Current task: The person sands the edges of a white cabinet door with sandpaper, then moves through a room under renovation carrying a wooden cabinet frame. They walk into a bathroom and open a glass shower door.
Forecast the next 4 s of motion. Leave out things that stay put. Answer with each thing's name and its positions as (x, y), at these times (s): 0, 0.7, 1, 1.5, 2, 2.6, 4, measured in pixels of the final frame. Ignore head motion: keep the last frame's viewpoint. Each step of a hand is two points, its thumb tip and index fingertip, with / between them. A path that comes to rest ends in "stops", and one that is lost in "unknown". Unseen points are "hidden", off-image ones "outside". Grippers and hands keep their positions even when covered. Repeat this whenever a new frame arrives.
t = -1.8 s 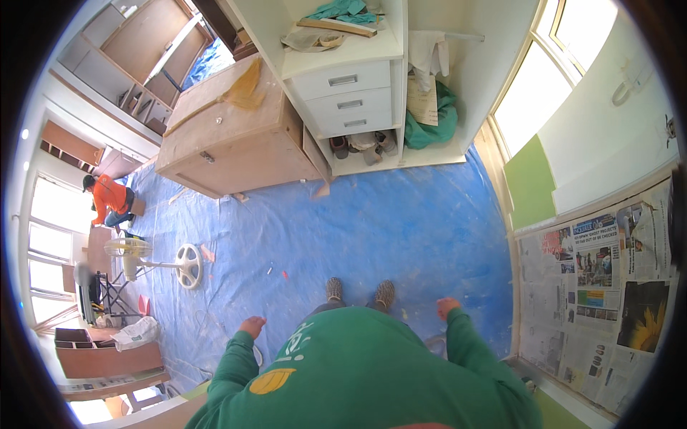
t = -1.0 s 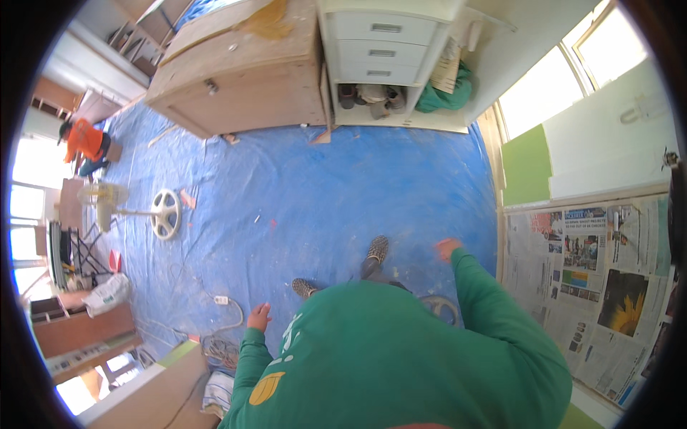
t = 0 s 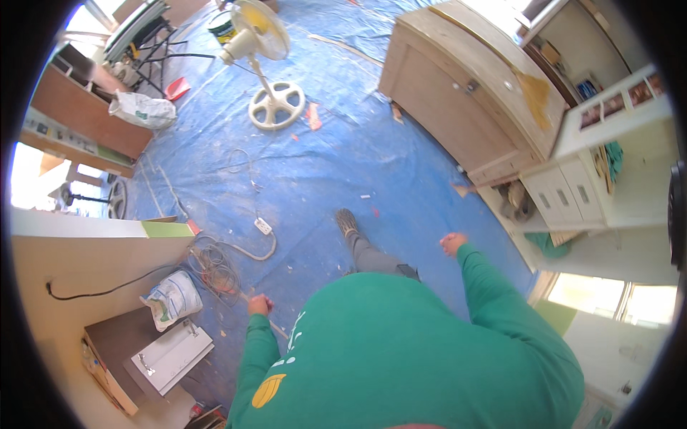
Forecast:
left hand: (261, 295)/(264, 295) (263, 301)/(265, 304) (240, 268)/(243, 272) (187, 190)/(194, 193) (174, 239)/(178, 243) (156, 183)/(157, 183) (71, 87)/(69, 79)
right hand: (438, 242)/(441, 245) (377, 144)/(380, 146) (363, 154)/(365, 153) (280, 122)/(286, 124) (225, 121)/(228, 121) (202, 98)/(209, 98) (172, 84)/(175, 84)

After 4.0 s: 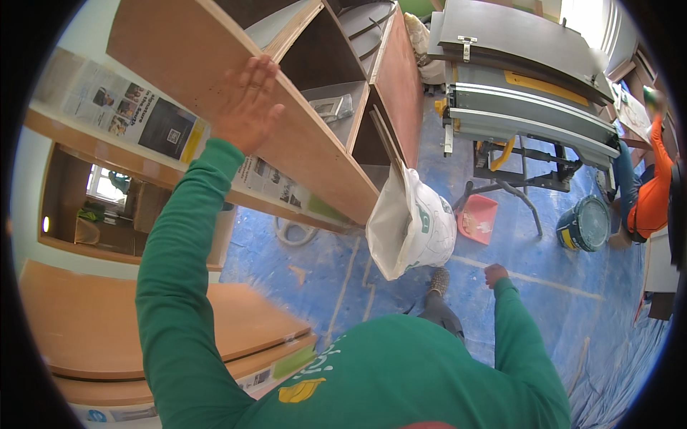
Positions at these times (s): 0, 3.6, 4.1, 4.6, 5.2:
right hand: (481, 275)/(482, 276) (351, 127)/(349, 119) (350, 128)/(347, 120) (344, 52)/(348, 53) (347, 59)/(348, 68)

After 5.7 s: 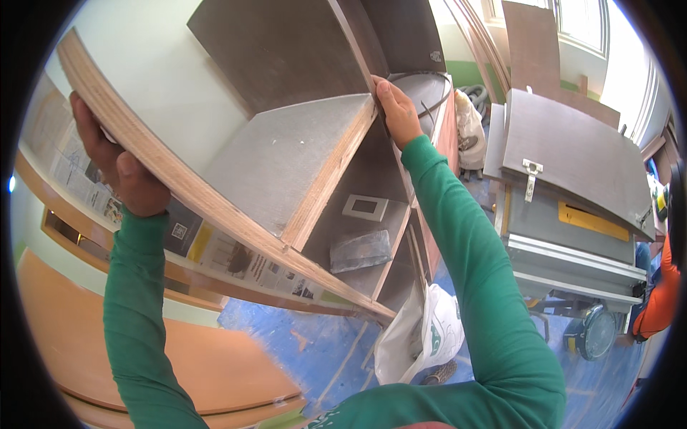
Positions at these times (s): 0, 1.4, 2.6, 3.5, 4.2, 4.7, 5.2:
left hand: (123, 151)/(82, 98) (129, 155)/(96, 96) (152, 126)/(112, 91) (304, 397)/(302, 394) (279, 378)/(280, 376) (259, 382)/(262, 383) (256, 378)/(259, 381)
right hand: (381, 83)/(365, 82) (342, 37)/(349, 42) outside outside (338, 401)/(348, 390) (330, 365)/(337, 361) (254, 328)/(262, 325)

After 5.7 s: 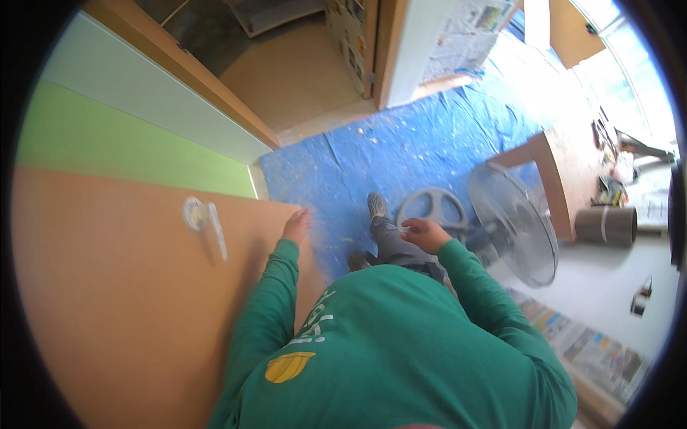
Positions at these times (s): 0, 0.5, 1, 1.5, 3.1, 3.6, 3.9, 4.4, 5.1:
glass shower door with metal bar handle: hidden (183, 33) (183, 33) (183, 33) (193, 5) (198, 2) outside stops
left hand: (308, 210)/(308, 209) (267, 172)/(270, 185) (260, 68)/(261, 74) (214, 60)/(220, 65) (166, 17)/(155, 20) (165, 20)/(155, 18) (166, 17)/(157, 15) stops
right hand: (401, 236)/(403, 226) (361, 101)/(365, 102) (331, 45)/(336, 48) (325, 41)/(330, 39) (182, 11)/(181, 11) stops

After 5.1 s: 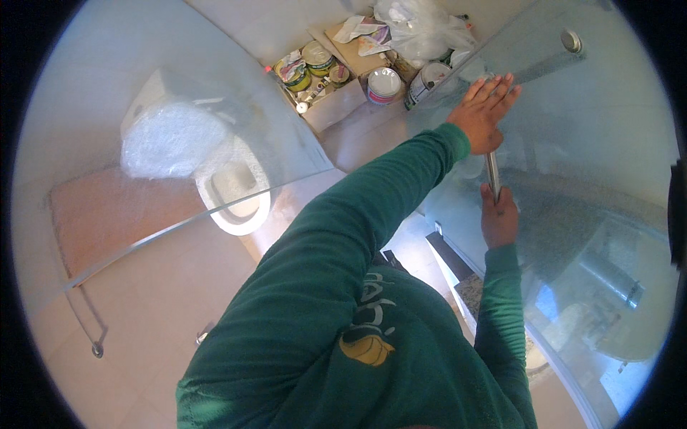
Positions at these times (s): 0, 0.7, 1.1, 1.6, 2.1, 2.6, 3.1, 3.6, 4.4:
glass shower door with metal bar handle: (537, 182) (536, 170) (538, 171) (574, 227) (564, 167) (547, 136) (537, 158) (538, 181) (518, 240)
left hand: (498, 133)/(516, 88) (510, 131)/(530, 89) (511, 131)/(531, 89) (504, 126)/(530, 83) (498, 126)/(519, 86) (498, 118)/(510, 84) (398, 66)/(396, 66) (399, 35)/(394, 30) (393, 10)/(397, 6)
right hand: (484, 185)/(493, 203) (494, 183)/(500, 200) (494, 182)/(500, 199) (486, 186)/(496, 200) (479, 150)/(488, 150) (479, 169)/(485, 185) (476, 187)/(488, 199) (479, 189)/(487, 196) (471, 225)/(480, 228)

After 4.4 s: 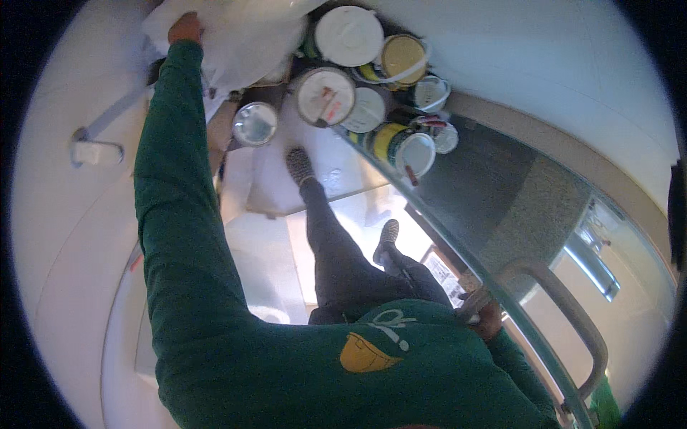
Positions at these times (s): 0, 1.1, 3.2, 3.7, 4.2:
glass shower door with metal bar handle: (499, 295) (501, 265) (476, 245) (471, 234) (470, 236)
large white plastic bag: (231, 41) (263, 222) (141, 132) stops
folded newspaper with blue print: hidden (223, 38) (259, 29) (245, 53) (236, 54)
left hand: (190, 29)/(189, 18) (241, 230)/(244, 226) (257, 20)/(246, 17) (274, 23)/(272, 26) (287, 20)/(284, 21)
right hand: (458, 318)/(466, 300) (453, 301)/(460, 287) (473, 309)/(478, 300) (475, 308)/(475, 294) (479, 297)/(477, 289)

